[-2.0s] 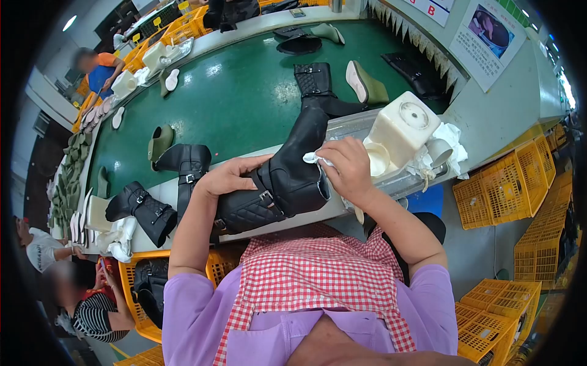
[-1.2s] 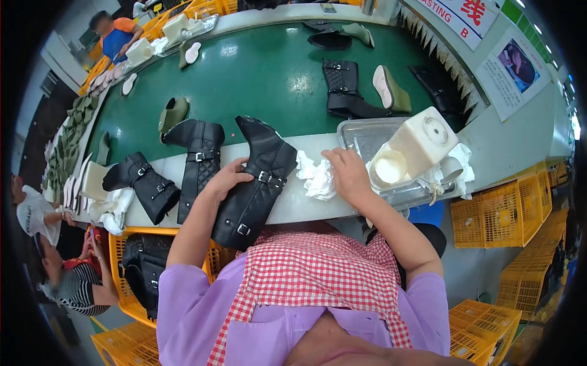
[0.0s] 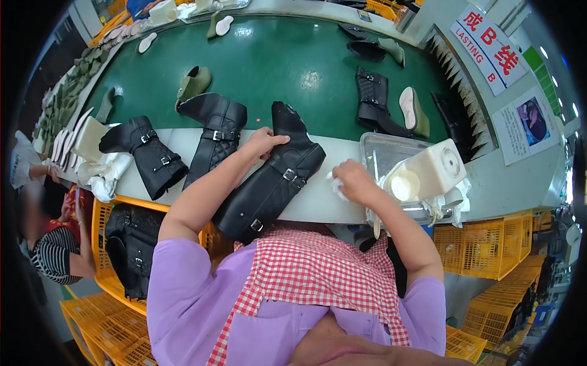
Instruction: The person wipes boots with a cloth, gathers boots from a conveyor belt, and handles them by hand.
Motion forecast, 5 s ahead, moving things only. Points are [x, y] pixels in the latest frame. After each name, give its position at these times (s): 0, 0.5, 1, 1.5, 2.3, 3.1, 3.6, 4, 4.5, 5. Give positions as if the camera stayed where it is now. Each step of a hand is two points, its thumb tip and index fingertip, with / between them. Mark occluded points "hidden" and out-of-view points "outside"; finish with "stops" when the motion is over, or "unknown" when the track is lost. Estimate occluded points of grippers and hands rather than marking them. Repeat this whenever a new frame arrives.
black buckled boot: [275, 178] [282, 184] [282, 188] [282, 188] [280, 186] [277, 185] [280, 187] [282, 190] stops
white cloth: [338, 185] [309, 114] [308, 115] [314, 132] [333, 157] [338, 155] [304, 126] [308, 135] [320, 151] [310, 137]
left hand: [288, 138]/[278, 138] [300, 148]/[287, 139] [301, 149]/[306, 140] [300, 153]/[306, 139] [292, 148]/[291, 141] [291, 137]/[285, 148] [296, 143]/[289, 150] [298, 143]/[296, 152] [298, 143]/[294, 153] [301, 148]/[300, 156]
right hand: [341, 184]/[336, 176] [309, 124]/[310, 113] [312, 126]/[309, 115] [318, 136]/[315, 126] [336, 151]/[338, 143] [346, 156]/[349, 148] [306, 127]/[305, 118] [309, 135]/[304, 128] [323, 146]/[318, 141] [311, 137]/[307, 130]

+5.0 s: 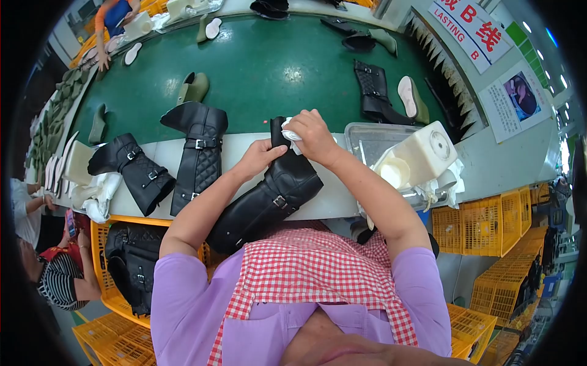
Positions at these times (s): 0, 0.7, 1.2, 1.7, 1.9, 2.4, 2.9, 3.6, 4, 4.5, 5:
black buckled boot: [272, 192] [269, 189] [273, 191] [258, 169] [256, 171] [258, 172] [258, 163] [246, 99] [211, 63] [157, 71] [143, 82]
white cloth: [292, 135] [302, 139] [296, 136] [323, 155] [323, 165] [325, 179] [323, 178] [281, 143] [293, 164] [298, 166] [299, 168]
left hand: [285, 147]/[284, 154] [279, 143]/[280, 150] [285, 146]/[286, 150] [257, 127]/[254, 137] [254, 145]/[242, 135] [245, 192]/[232, 169] [237, 178]/[240, 157] [227, 100]/[231, 85] [197, 57]/[195, 52] [149, 66]/[148, 68] [135, 81]/[133, 79]
right hand: [293, 135]/[287, 128] [306, 137]/[300, 131] [301, 142]/[294, 136] [334, 150]/[335, 138] [328, 165]/[328, 154] [328, 187]/[330, 171] [329, 189]/[330, 171] [291, 144]/[290, 142] [306, 163]/[301, 161] [312, 169]/[305, 166] [311, 172]/[306, 169]

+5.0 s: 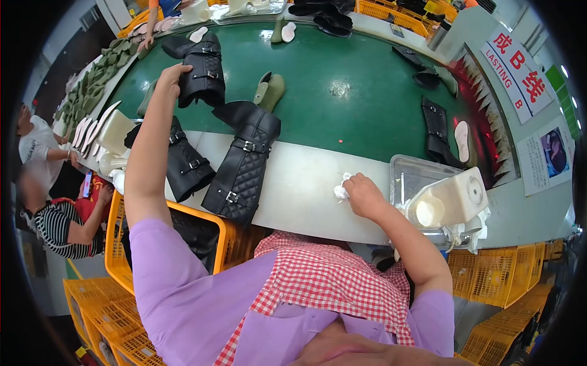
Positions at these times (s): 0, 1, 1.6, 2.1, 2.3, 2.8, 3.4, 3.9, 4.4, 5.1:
black buckled boot: [200, 70] [330, 149] [353, 123] [271, 70] [225, 55] [211, 72] [232, 82] stops
white cloth: [342, 188] [357, 206] [357, 206] [357, 206] [357, 206] [357, 206] [352, 200] [346, 172] [365, 211] [377, 213]
black quilted boot: [242, 160] [242, 160] [242, 160] [242, 160] [242, 160] [242, 160] [242, 160] [248, 158] [225, 168] [215, 152]
left hand: [192, 66]/[190, 64] [303, 124]/[334, 126] [337, 152]/[336, 133] [237, 64]/[247, 64] [197, 49]/[204, 49] [190, 66]/[192, 73] [224, 113]/[211, 96] [260, 193]/[245, 152] [238, 212]/[229, 172] [319, 54]/[309, 57]
right hand: [353, 195]/[350, 191] [360, 169]/[363, 147] [362, 163]/[364, 150] [397, 143]/[392, 136] [376, 186]/[373, 180] [379, 210]/[376, 205] [354, 212]/[355, 189] [349, 178]/[344, 165] [366, 218]/[362, 212] [411, 105]/[411, 103]

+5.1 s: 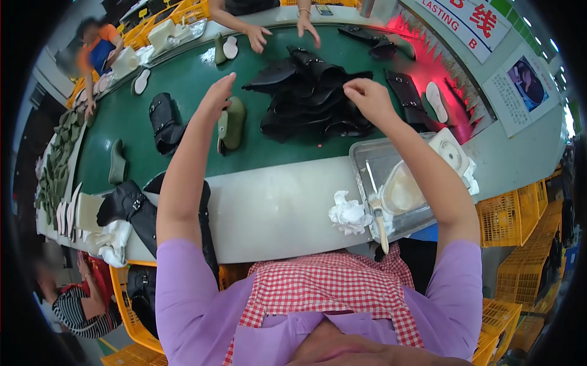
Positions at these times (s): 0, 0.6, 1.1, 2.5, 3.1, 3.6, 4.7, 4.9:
black quilted boot: [280, 78] [285, 72] [283, 66] [296, 106] [293, 151] [209, 133] [247, 137] [232, 145]
black quilted boot: [316, 69] [317, 62] [328, 59] hidden [362, 89] [362, 89] [315, 57] [324, 28]
left hand: [235, 72]/[230, 77] [277, 74]/[275, 81] [271, 76]/[276, 66] [264, 146]/[272, 124] [285, 172]/[276, 137] [250, 171]/[219, 141] [245, 171]/[253, 150] [242, 172]/[249, 149]
right hand: [347, 90]/[347, 87] [330, 56]/[339, 53] [333, 68]/[351, 65] [317, 49]/[311, 47] [325, 92]/[317, 91] [299, 173]/[295, 169] [336, 70]/[338, 65] [349, 48]/[350, 34]

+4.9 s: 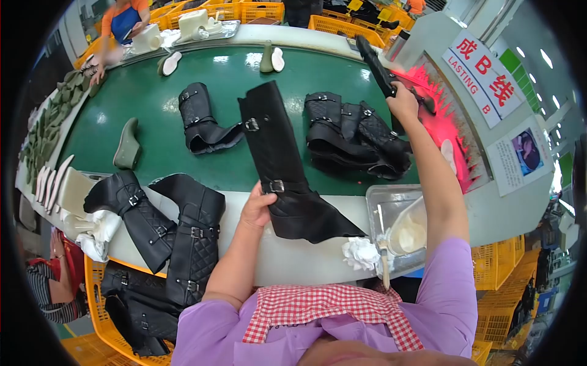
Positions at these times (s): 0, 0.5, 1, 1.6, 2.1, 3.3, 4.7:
black quilted boot: [280, 169] [274, 170] [274, 184] [266, 183] [252, 175] [245, 191] [218, 201]
black quilted boot: [381, 75] [389, 130] [354, 173] [295, 171] [263, 171] [261, 190] [264, 179]
black quilted boot: [326, 122] [326, 122] [328, 122] [330, 122] [355, 112] [323, 137] [266, 168]
bunch of black boots: [367, 142] [367, 142] [367, 142] [367, 142] [367, 142] [367, 142] [379, 143]
left hand: [274, 196]/[280, 174] [263, 198]/[277, 174] [265, 212]/[285, 177] [255, 206]/[285, 182] [243, 194]/[274, 168] [237, 202]/[275, 168] [243, 201]/[249, 173]
right hand: [390, 98]/[393, 84] [394, 146]/[398, 122] [350, 212]/[358, 180] [313, 125]/[323, 115] [368, 125]/[366, 104] [367, 190]/[366, 154] [352, 137]/[371, 132]

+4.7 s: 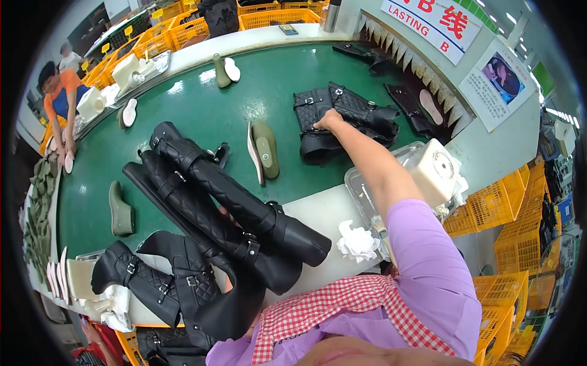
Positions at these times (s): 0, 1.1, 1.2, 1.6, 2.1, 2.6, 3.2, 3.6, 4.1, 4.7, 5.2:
black quilted boot: [197, 247] [187, 254] [188, 253] [190, 256] hidden hidden hidden hidden hidden [199, 225] [189, 210]
black quilted boot: [216, 224] [203, 227] [204, 226] [202, 229] hidden hidden hidden hidden hidden [269, 238] [258, 236]
black quilted boot: [234, 194] [230, 209] [231, 208] [227, 211] hidden hidden hidden hidden hidden [301, 211] [285, 206]
bunch of black boots: [344, 121] [353, 97] [352, 94] [346, 110] [350, 99] [387, 85] [401, 136] [444, 172] [492, 154] [478, 168] [453, 166]
left hand: [218, 240]/[217, 207] [226, 230]/[224, 208] [227, 229]/[225, 206] [230, 230]/[229, 210] unknown
right hand: [313, 125]/[332, 113] [351, 82]/[360, 77] [350, 79]/[360, 78] [342, 102]/[351, 97] [347, 87]/[358, 84] [410, 47]/[403, 51] [450, 113]/[434, 106] [489, 164]/[475, 159] [537, 167]/[526, 151] [493, 171]/[506, 149] [503, 167]/[490, 148]

